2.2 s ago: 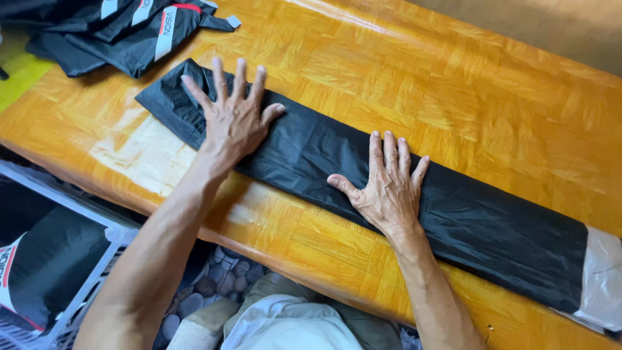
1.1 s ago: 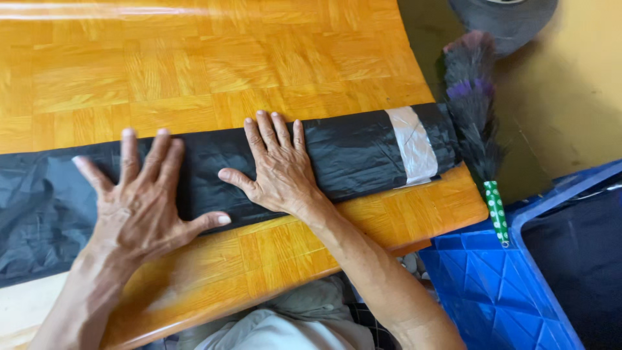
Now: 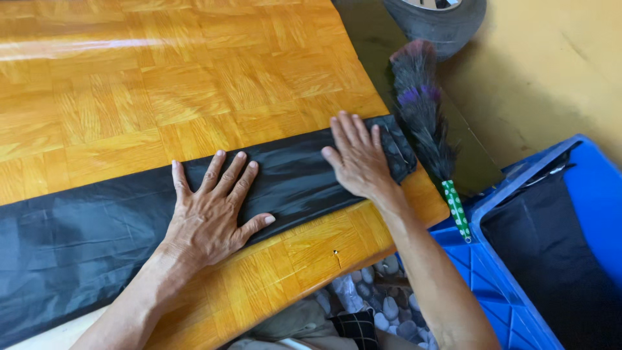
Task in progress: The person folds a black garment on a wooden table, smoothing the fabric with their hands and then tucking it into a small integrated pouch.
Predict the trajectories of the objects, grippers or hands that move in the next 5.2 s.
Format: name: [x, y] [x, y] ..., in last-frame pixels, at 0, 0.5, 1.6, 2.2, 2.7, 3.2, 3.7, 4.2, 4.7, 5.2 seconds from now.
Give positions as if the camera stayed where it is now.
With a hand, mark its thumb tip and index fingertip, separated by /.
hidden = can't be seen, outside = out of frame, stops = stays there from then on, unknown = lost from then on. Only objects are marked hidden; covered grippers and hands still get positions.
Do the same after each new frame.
black rain pants with silver reflective band: [180, 222] [196, 211] [189, 208] [156, 221] [132, 232] [140, 227] [126, 234] [125, 235] [147, 223] [116, 234]
left hand: [272, 217]/[255, 162] [345, 192]/[334, 147] [344, 195]/[334, 147] [307, 207]/[277, 148] [226, 230]/[183, 170] [220, 250]/[192, 182] [168, 262]/[169, 210] [188, 252]/[162, 186] [189, 251]/[162, 182] [191, 251]/[157, 185]
right hand: [325, 150]/[334, 118] [339, 144]/[351, 118] [355, 136]/[375, 101] [302, 157]/[307, 125] [294, 163]/[300, 130] [203, 192]/[198, 153] [185, 208]/[177, 164] [181, 215]/[177, 168] [340, 141]/[355, 118] [200, 200]/[206, 159]

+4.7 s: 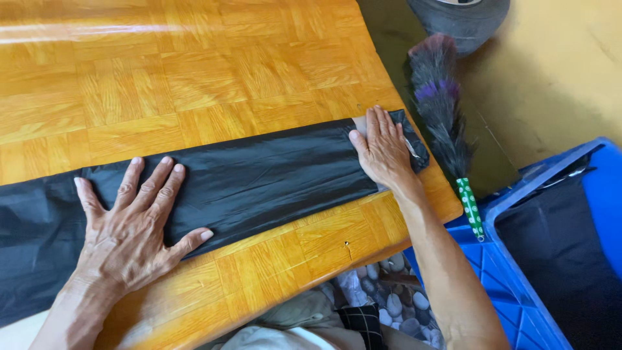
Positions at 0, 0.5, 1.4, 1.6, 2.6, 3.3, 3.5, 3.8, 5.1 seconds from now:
black rain pants with silver reflective band: [165, 206] [136, 215] [141, 221] [145, 214] [164, 215] [151, 214] [154, 216] [145, 219] [122, 222]
left hand: [206, 235]/[182, 166] [207, 235]/[176, 170] [105, 237]/[65, 188] [86, 234]/[54, 187] [83, 243]/[25, 198] [13, 228]/outside outside outside outside
right hand: [355, 134]/[370, 112] [216, 186]/[223, 147] [118, 220]/[111, 174] [94, 218]/[73, 179] [85, 224]/[62, 186] [25, 250]/[21, 198] [12, 267]/[19, 200] [7, 264]/[4, 205] outside

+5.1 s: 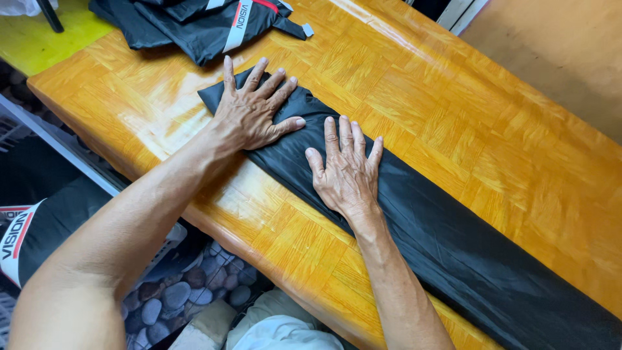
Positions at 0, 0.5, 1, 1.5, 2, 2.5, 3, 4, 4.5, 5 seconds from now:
black rain pants with silver reflective band: [398, 209] [398, 213] [395, 209] [405, 213] [408, 217] [437, 242] [442, 246] [428, 237] [429, 237] [404, 226]
left hand: [306, 122]/[297, 80] [299, 111]/[295, 68] [339, 154]/[336, 108] [403, 229]/[421, 171] [401, 245]/[423, 187] outside outside/[593, 317] outside/[611, 336] outside/[614, 349] outside/[605, 324]
right hand: [309, 153]/[329, 119] [299, 155]/[329, 120] [323, 177]/[356, 137] [397, 220]/[433, 185] [530, 296]/[573, 277] [530, 298]/[559, 274] outside outside outside outside

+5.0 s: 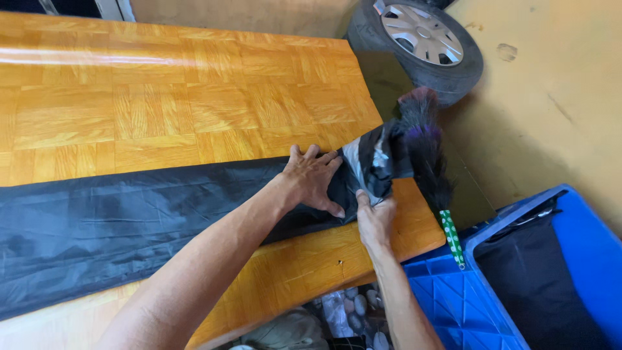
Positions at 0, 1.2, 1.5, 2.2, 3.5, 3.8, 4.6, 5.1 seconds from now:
black rain pants with silver reflective band: [185, 219] [168, 221] [152, 225] [154, 223] [160, 222] [163, 223] [157, 222] [139, 228]
left hand: [345, 216]/[341, 161] [316, 169]/[324, 142] [303, 160]/[309, 130] [298, 176]/[300, 170] [307, 195]/[313, 172] [307, 195]/[313, 171] [308, 209]/[298, 181] [289, 199]/[287, 191]
right hand: [361, 194]/[366, 180] [315, 167]/[321, 146] [300, 177]/[316, 146] [302, 183]/[316, 153] [309, 192]/[327, 163] [338, 187]/[359, 171] [349, 182]/[362, 170] [299, 210]/[318, 193]

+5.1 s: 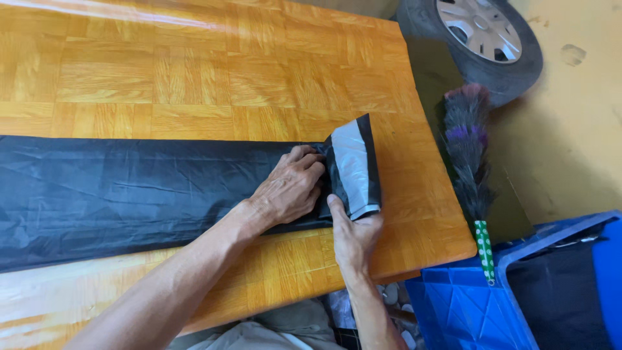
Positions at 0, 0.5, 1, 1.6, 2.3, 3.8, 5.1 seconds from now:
black rain pants with silver reflective band: [170, 194] [136, 193] [133, 195] [118, 198] [128, 198] [155, 185] [172, 184]
left hand: [322, 185]/[320, 177] [296, 139]/[306, 146] [298, 148]/[291, 143] [281, 143]/[274, 134] [276, 147]/[272, 138] [294, 189]/[291, 154] [308, 197]/[309, 150]
right hand: [331, 199]/[352, 183] [322, 209]/[347, 157] [317, 223]/[307, 168] [313, 214]/[314, 156] [303, 142]/[296, 129] [303, 160]/[316, 132] [306, 172]/[339, 144]

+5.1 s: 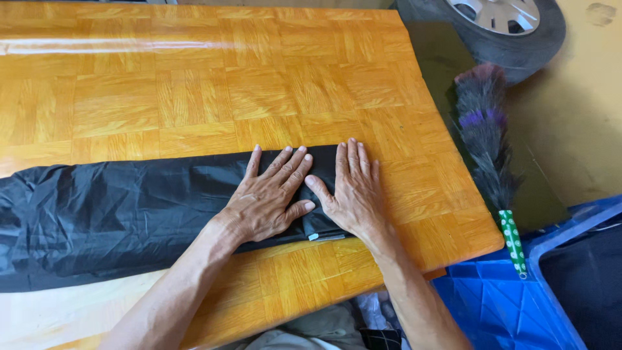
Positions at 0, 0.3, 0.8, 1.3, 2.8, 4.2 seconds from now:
left hand: [313, 207]/[310, 159] [307, 189]/[311, 156] [303, 187]/[312, 156] [304, 189]/[310, 155] [191, 206]/[149, 169] [98, 291]/[111, 273]
right hand: [309, 182]/[340, 149] [288, 214]/[315, 169] [309, 218]/[312, 184] [295, 215]/[313, 176] [297, 194]/[309, 154] [294, 193]/[308, 152]

